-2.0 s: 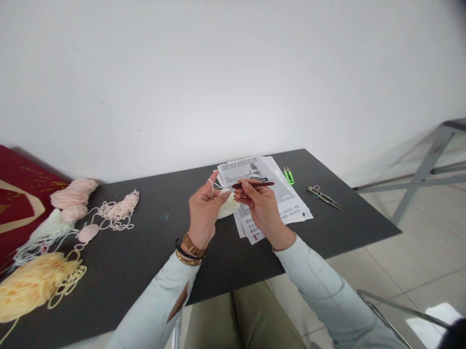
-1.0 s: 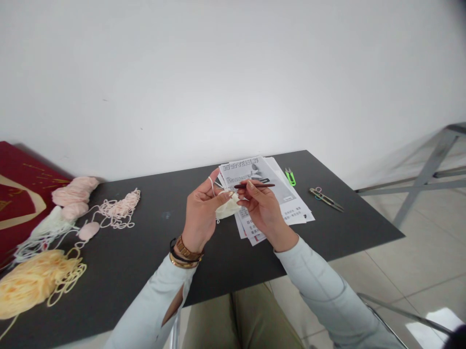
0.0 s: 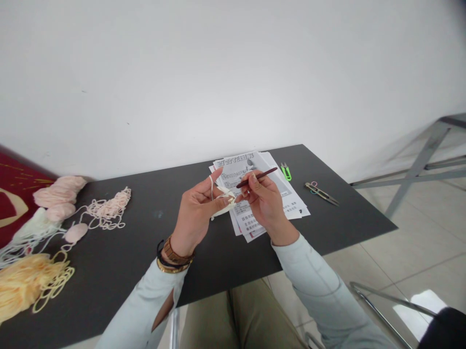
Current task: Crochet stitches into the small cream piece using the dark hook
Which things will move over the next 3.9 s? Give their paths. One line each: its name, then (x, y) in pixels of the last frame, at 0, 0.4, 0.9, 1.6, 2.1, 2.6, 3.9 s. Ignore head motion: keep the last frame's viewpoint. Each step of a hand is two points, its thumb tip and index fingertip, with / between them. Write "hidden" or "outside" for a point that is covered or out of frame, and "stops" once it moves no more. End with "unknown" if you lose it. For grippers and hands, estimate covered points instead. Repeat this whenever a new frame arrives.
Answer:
right hand: (250, 174)/(246, 180) (250, 174)/(245, 180) (246, 174)/(243, 180) (250, 174)/(247, 180) (254, 175)/(252, 182) (255, 178)/(253, 183) (237, 185)/(238, 184)

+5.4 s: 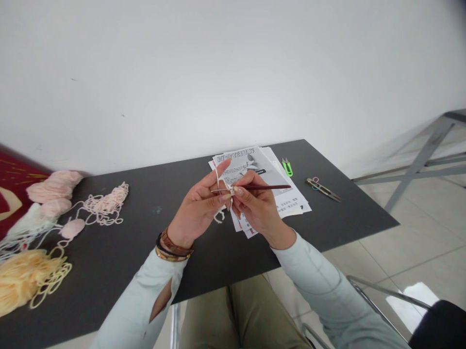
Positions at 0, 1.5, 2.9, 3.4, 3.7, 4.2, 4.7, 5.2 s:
dark red crochet hook: (251, 188) (245, 202) (235, 196) (236, 195) (240, 195) (246, 198) (250, 199) (251, 215)
small cream crochet piece with yarn: (226, 195) (226, 195) (218, 194) (216, 192) (217, 192) (219, 192) (220, 192) (222, 194)
left hand: (231, 196)/(229, 161) (218, 199)/(221, 161) (205, 204)/(216, 157) (203, 204)/(217, 157) (202, 206)/(218, 159) (201, 208)/(217, 160) (201, 208)/(217, 158) (200, 202)/(214, 156)
right hand: (236, 188)/(240, 189) (230, 203)/(230, 198) (235, 193)/(230, 191) (240, 188)/(230, 193) (245, 189)/(236, 194) (248, 193)/(242, 197) (250, 197)/(243, 198) (240, 218)/(233, 213)

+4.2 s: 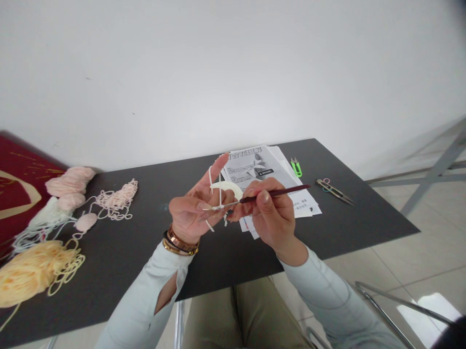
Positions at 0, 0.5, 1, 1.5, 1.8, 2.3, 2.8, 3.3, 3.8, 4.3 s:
dark red crochet hook: (258, 198) (263, 199) (263, 216) (246, 228) (233, 220) (230, 212) (251, 223) (261, 168) (242, 177) (246, 177)
left hand: (212, 207)/(228, 158) (212, 207)/(228, 156) (210, 201)/(225, 154) (213, 197)/(221, 149) (212, 194)/(213, 145) (216, 187)/(185, 139) (214, 188)/(196, 140) (215, 190)/(214, 145) (219, 189)/(211, 147) (232, 186)/(221, 152)
right hand: (260, 193)/(253, 196) (263, 196)/(255, 198) (251, 218)/(245, 213) (232, 223)/(227, 216) (229, 225)/(219, 222) (233, 219)/(218, 211) (238, 218)/(229, 209) (260, 157)/(251, 170) (241, 171)/(236, 173) (245, 172)/(240, 176)

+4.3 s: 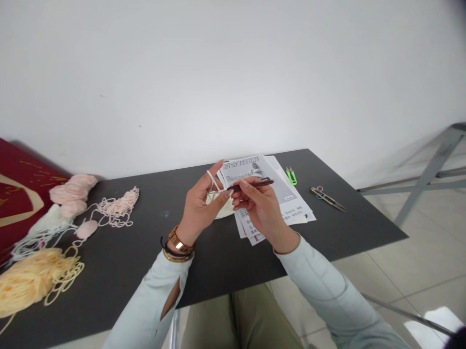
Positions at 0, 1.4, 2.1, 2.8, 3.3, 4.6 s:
dark red crochet hook: (243, 186) (243, 186) (239, 195) (248, 187) (252, 186) (261, 185)
left hand: (231, 194)/(221, 163) (229, 187)/(204, 159) (222, 187)/(199, 157) (221, 192)/(198, 151) (223, 192)/(198, 150) (227, 197)/(205, 152)
right hand: (242, 182)/(237, 185) (239, 181)/(237, 181) (236, 200)/(231, 193) (247, 186)/(244, 182) (253, 184)/(251, 180) (262, 183)/(259, 180)

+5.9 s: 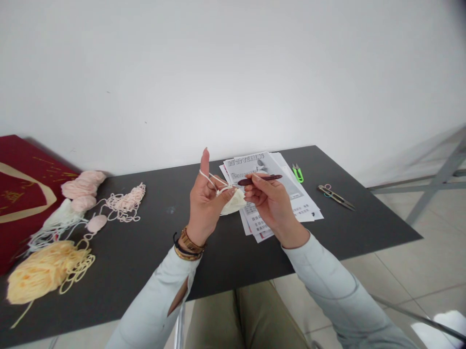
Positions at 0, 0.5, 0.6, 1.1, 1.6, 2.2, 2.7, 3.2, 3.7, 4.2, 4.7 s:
dark red crochet hook: (253, 180) (250, 182) (251, 181) (239, 198) (256, 187) (261, 182) (263, 184) (265, 183) (259, 177) (254, 178) (250, 181)
left hand: (238, 189)/(207, 151) (236, 189)/(199, 152) (236, 190)/(199, 152) (231, 185)/(206, 157) (229, 186)/(206, 149) (228, 188)/(203, 146) (226, 187)/(201, 145) (226, 187)/(204, 146) (236, 193)/(221, 154) (243, 193)/(228, 161) (242, 192)/(215, 155)
right hand: (253, 175)/(248, 177) (250, 176)/(246, 177) (250, 175)/(246, 176) (242, 208)/(229, 201) (252, 189)/(253, 183) (262, 182)/(259, 177) (262, 186)/(263, 181) (266, 184)/(265, 179) (260, 169)/(258, 173) (255, 171)/(249, 174) (251, 174)/(246, 176)

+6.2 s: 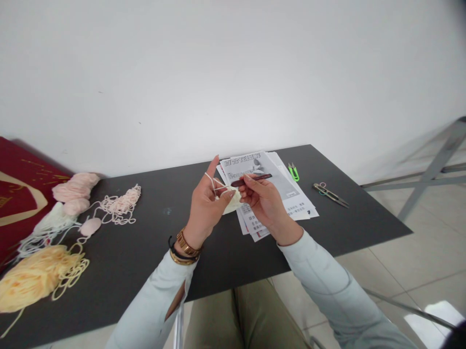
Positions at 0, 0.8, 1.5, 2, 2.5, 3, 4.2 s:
dark red crochet hook: (244, 181) (244, 184) (258, 177) (264, 176) (269, 178) (259, 191) (249, 201)
left hand: (238, 191)/(214, 157) (231, 187)/(214, 160) (239, 197)/(222, 162) (240, 200)/(225, 164) (239, 198)/(223, 163) (233, 195)/(217, 163) (225, 184)/(209, 156)
right hand: (245, 176)/(241, 179) (245, 185)/(242, 180) (260, 170)/(253, 178) (268, 169)/(261, 177) (269, 174)/(262, 179) (256, 191)/(250, 191) (243, 201)/(235, 195)

